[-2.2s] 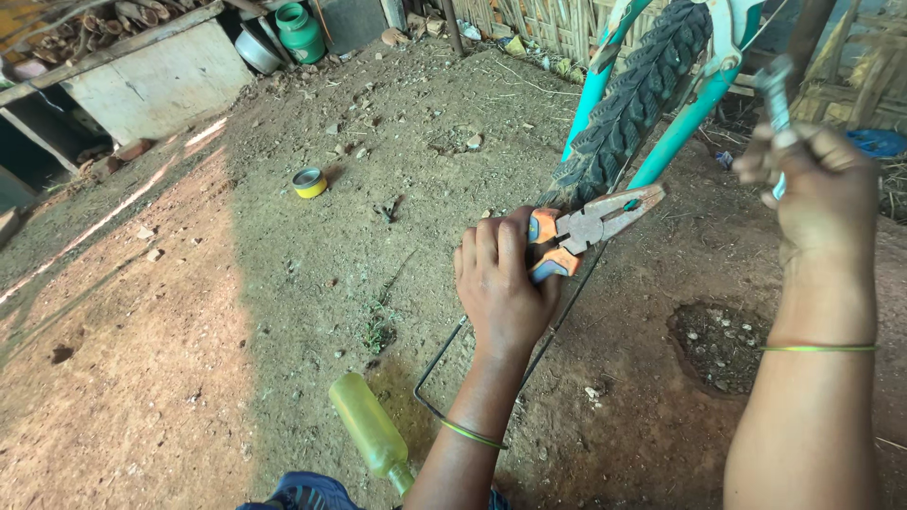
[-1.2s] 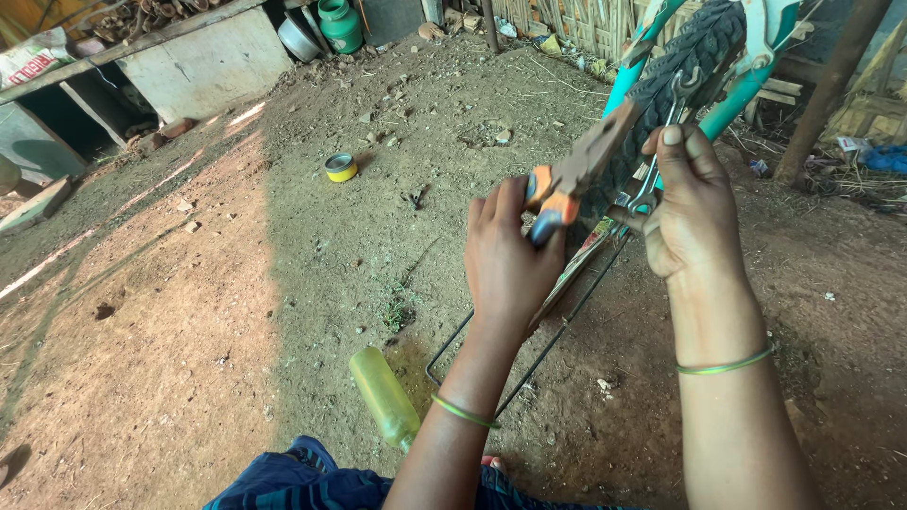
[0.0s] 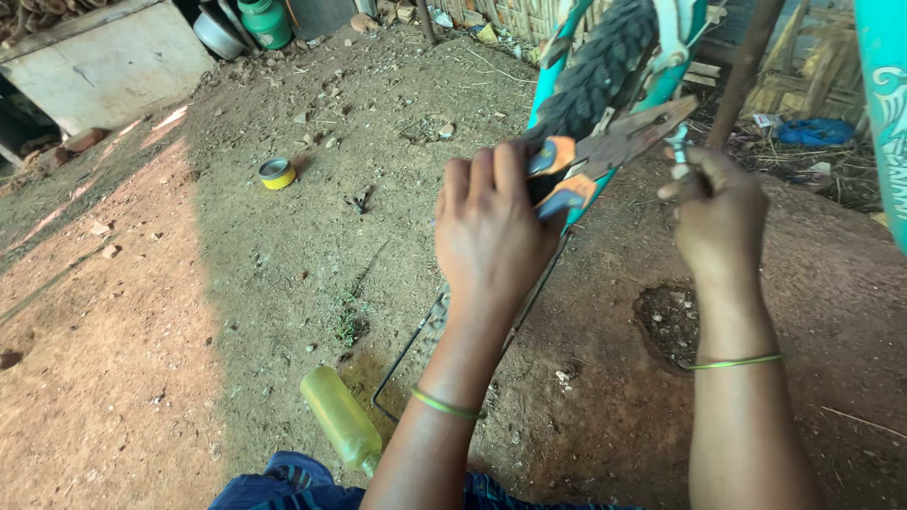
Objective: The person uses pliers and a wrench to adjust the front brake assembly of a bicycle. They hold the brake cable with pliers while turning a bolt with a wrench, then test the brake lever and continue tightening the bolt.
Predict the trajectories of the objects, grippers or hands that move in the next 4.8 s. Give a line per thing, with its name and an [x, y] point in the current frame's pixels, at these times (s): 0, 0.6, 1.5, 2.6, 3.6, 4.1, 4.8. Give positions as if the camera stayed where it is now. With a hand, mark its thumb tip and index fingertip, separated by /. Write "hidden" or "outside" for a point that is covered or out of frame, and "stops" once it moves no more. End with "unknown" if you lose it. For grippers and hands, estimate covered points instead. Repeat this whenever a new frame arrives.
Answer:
pliers with orange and blue handles: [595, 156] [580, 171] [557, 169] [556, 174] [553, 181] [553, 180] [561, 180]
small silver open-ended wrench: [680, 164] [648, 164] hidden [632, 185] [643, 144] [626, 118] [624, 116]
left hand: [573, 196]/[523, 151] [545, 216]/[513, 162] [528, 216]/[503, 157] [528, 219]/[502, 162] [519, 229]/[502, 169] [520, 219]/[503, 167] [519, 226]/[505, 165]
right hand: [680, 169]/[671, 151] [642, 172]/[636, 137] [615, 153]/[609, 138] [633, 130]/[618, 121] [643, 144]/[624, 140] [614, 138]/[605, 125] [613, 128]/[596, 130]

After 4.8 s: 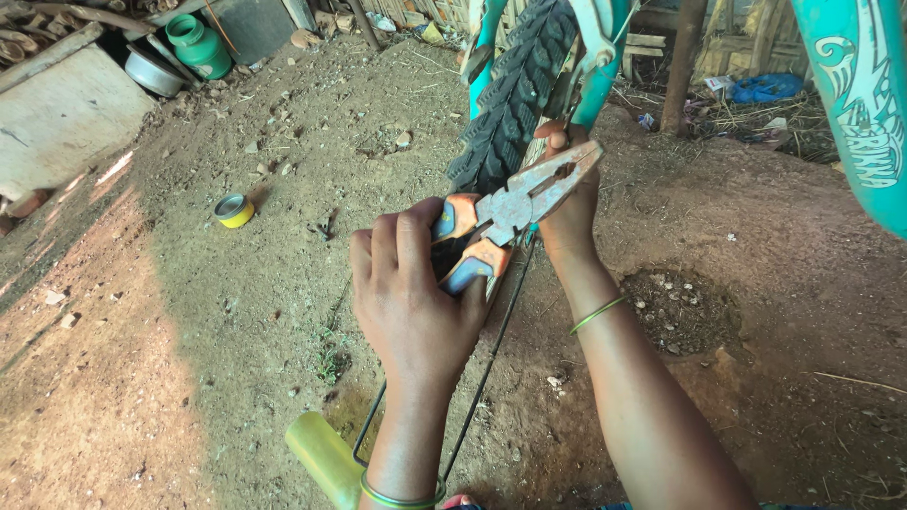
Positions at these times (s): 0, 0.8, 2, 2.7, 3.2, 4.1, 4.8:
small silver open-ended wrench: [567, 120] [568, 125] [566, 122] [582, 126] [580, 130] [625, 136] [684, 93]
left hand: [466, 268]/[437, 208] [463, 267]/[435, 208] [459, 268]/[429, 212] [480, 256]/[447, 206] [480, 264]/[446, 214] [487, 257]/[442, 211] [487, 265]/[444, 214]
right hand: [557, 135]/[541, 138] [564, 137]/[549, 151] [566, 135]/[550, 150] [582, 132]/[573, 138] [577, 128]/[571, 154] [638, 135]/[633, 126] [683, 99]/[689, 98]

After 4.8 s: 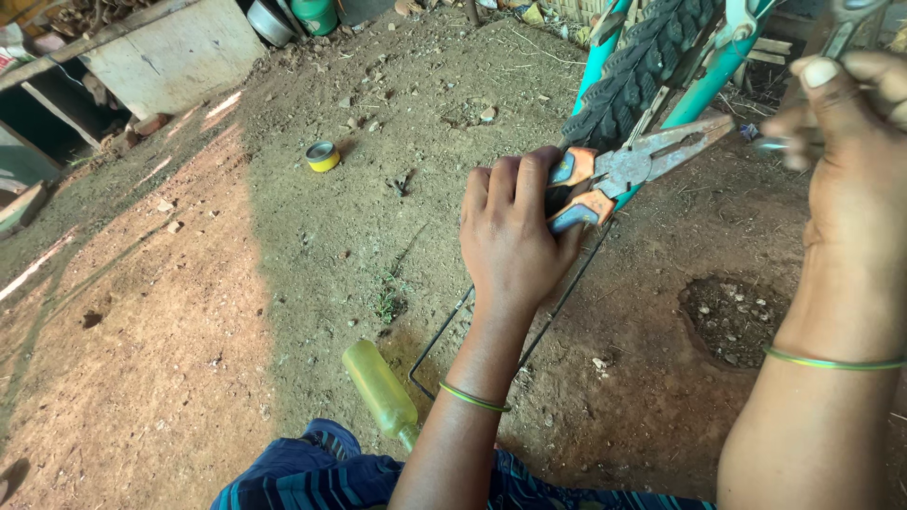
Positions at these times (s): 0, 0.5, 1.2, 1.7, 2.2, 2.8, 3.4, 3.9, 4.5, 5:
small silver open-ended wrench: [818, 74] [776, 82] [796, 105] [715, 122] [682, 115] [749, 111] [850, 105] [714, 160] [610, 273] [618, 251]
left hand: [579, 213]/[553, 154] [582, 209]/[553, 153] [587, 205]/[556, 152] [569, 209]/[550, 153] [571, 205]/[549, 150] [566, 206]/[548, 147] [560, 215]/[543, 151] [562, 205]/[542, 145] stops
right hand: [816, 78]/[822, 80] [770, 94]/[813, 43] [798, 97]/[784, 95] [713, 126]/[705, 113] [665, 138]/[665, 117] [674, 116]/[650, 119] [842, 81]/[843, 76] [726, 152]/[704, 166] [606, 267]/[620, 256] [606, 254]/[622, 242]

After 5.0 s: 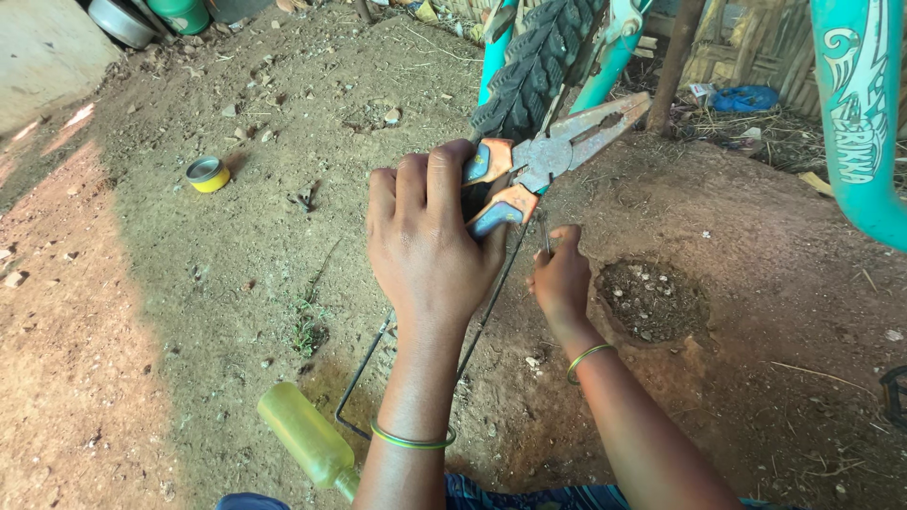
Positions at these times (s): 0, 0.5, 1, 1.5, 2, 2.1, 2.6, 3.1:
small silver open-ended wrench: [547, 246] [548, 243] [572, 236] [547, 247] [528, 249] [526, 251] hidden hidden
left hand: [497, 208]/[465, 146] [490, 203]/[459, 145] [497, 209]/[464, 148] [497, 210]/[468, 147] [509, 203]/[471, 152] [512, 203]/[468, 147] [506, 202]/[473, 142] [522, 197]/[472, 139]
right hand: [535, 251]/[550, 237] [544, 247]/[536, 250] [570, 217]/[565, 212] [547, 256]/[545, 237] [529, 251]/[537, 224] [529, 252]/[533, 227] [535, 251]/[531, 229] [531, 236]/[522, 232]

